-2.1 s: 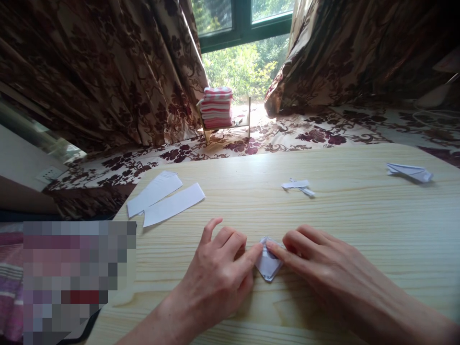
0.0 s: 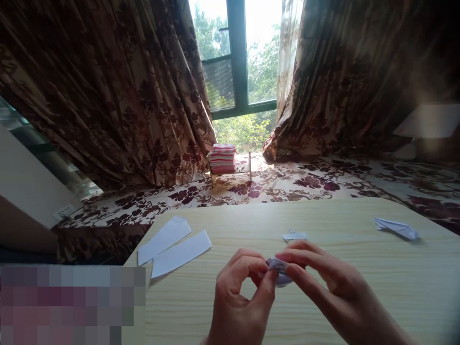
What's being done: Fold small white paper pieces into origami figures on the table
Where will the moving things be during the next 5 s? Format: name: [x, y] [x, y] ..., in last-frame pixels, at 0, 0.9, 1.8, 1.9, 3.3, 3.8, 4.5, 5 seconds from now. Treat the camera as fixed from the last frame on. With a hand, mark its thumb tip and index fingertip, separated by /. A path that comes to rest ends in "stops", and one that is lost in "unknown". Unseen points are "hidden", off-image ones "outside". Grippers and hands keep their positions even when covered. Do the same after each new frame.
small white folded origami paper: [280, 271] [284, 283] [283, 283] [283, 284] [283, 273] [288, 278] [280, 270] [282, 276]
left hand: [271, 271]/[276, 280] [276, 285]/[287, 293] [285, 288]/[287, 288] [282, 283]/[291, 292] [280, 269]/[285, 295] [289, 282]/[288, 305] [278, 268]/[275, 267] [274, 264]/[280, 275]
right hand: [285, 269]/[274, 269] [286, 277]/[284, 285] [282, 269]/[283, 282] [282, 270]/[283, 282] [284, 260]/[289, 288] [285, 264]/[302, 293] [291, 267]/[293, 270] [290, 264]/[287, 268]

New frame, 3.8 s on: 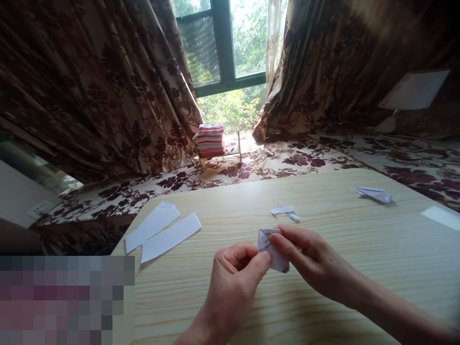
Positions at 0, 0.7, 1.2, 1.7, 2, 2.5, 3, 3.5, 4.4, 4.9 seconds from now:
small white folded origami paper: [273, 249] [265, 243] [267, 248] [260, 236] [263, 243] [262, 257] [264, 249] [264, 237] [268, 226] [268, 232]
left hand: [274, 253]/[273, 274] [263, 242]/[260, 241] [259, 238]/[266, 248] [257, 239]/[263, 236] [263, 246]/[269, 242] [264, 244]/[267, 254] [264, 245]/[262, 257] [254, 235]/[258, 239] [252, 235]/[253, 235] [256, 248]/[263, 245]
right hand: [270, 237]/[286, 261] [276, 238]/[278, 241] [275, 236]/[272, 240] [275, 247]/[267, 238] [277, 245]/[271, 249] [272, 251]/[264, 255] [266, 254]/[260, 255] [276, 246]/[267, 239] [276, 237]/[275, 221] [287, 239]/[275, 229]

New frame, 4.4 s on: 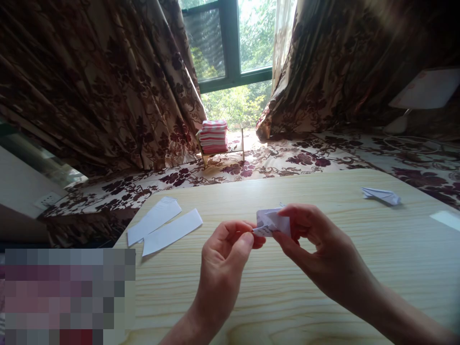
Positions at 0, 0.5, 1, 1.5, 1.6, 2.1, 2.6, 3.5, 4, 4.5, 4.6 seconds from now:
small white folded origami paper: [272, 223] [271, 229] [268, 231] [257, 241] [255, 249] [256, 251] [263, 248] stops
left hand: [255, 232]/[255, 232] [258, 244]/[266, 242] [263, 243]/[264, 238] [246, 231]/[251, 234] [247, 235]/[254, 237] [253, 235]/[250, 226] [257, 247]/[260, 245] [257, 240]/[262, 240] [260, 239]/[263, 242] [255, 239]/[260, 241] [255, 239]/[260, 241]
right hand: [279, 234]/[279, 218] [291, 237]/[279, 227] [284, 242]/[273, 229] [285, 233]/[275, 227] [281, 236]/[271, 228] [263, 245]/[262, 242] [268, 245]/[266, 247] [273, 252]/[266, 249] [272, 256]/[269, 255] [273, 255]/[264, 246] [272, 255]/[264, 249]

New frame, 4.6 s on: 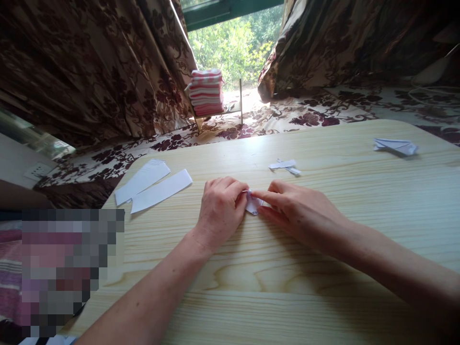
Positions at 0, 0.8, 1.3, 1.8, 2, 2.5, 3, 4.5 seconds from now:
small white folded origami paper: [252, 202] [256, 205] [258, 206] [261, 206] [262, 205] [262, 202] [258, 201] [256, 196]
left hand: [244, 193]/[249, 195] [252, 193]/[252, 199] [255, 197]/[256, 200] [259, 201]/[261, 201] [259, 202]/[262, 200] [255, 200]/[256, 200] [250, 195]/[256, 191] [254, 206]/[255, 200]
right hand: [261, 207]/[253, 203] [264, 208]/[260, 207] [270, 212]/[264, 211] [276, 212]/[268, 210] [278, 213]/[273, 214] [276, 207]/[267, 204] [272, 202]/[267, 204] [281, 201]/[269, 205]

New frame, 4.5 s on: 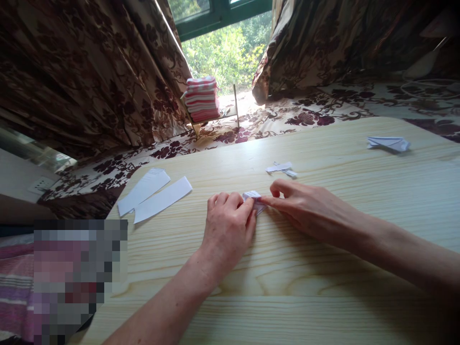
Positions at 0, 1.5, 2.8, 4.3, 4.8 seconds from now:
left hand: [253, 211]/[254, 204] [251, 211]/[251, 213] [258, 211]/[256, 210] [242, 197]/[242, 202] [247, 201]/[246, 201]
right hand: [279, 204]/[267, 209] [278, 211]/[257, 206] [293, 203]/[260, 197] [283, 204]/[257, 210] [260, 199]/[272, 208]

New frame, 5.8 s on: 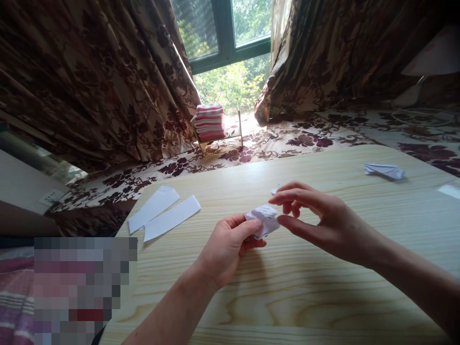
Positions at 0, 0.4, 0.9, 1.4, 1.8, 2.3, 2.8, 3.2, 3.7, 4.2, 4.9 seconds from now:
small white folded origami paper: [263, 220] [268, 222] [264, 217] [274, 220] [264, 214] [261, 228] [261, 228] [263, 229] stops
left hand: [268, 221]/[271, 223] [274, 225]/[276, 226] [265, 218]/[271, 224] [275, 231]/[272, 207] [259, 215]/[258, 210] [253, 222]/[255, 228] [250, 220]/[249, 227] [252, 224]/[253, 228] [253, 224]/[252, 227] [253, 220]/[251, 226] [248, 227]/[252, 228]
right hand: [279, 216]/[270, 205] [280, 206]/[274, 210] [269, 217]/[267, 202] [278, 199]/[278, 202] [265, 216]/[268, 216] [270, 224]/[268, 229] [270, 224]/[268, 227] [268, 224]/[269, 229] [268, 224]/[272, 231] stops

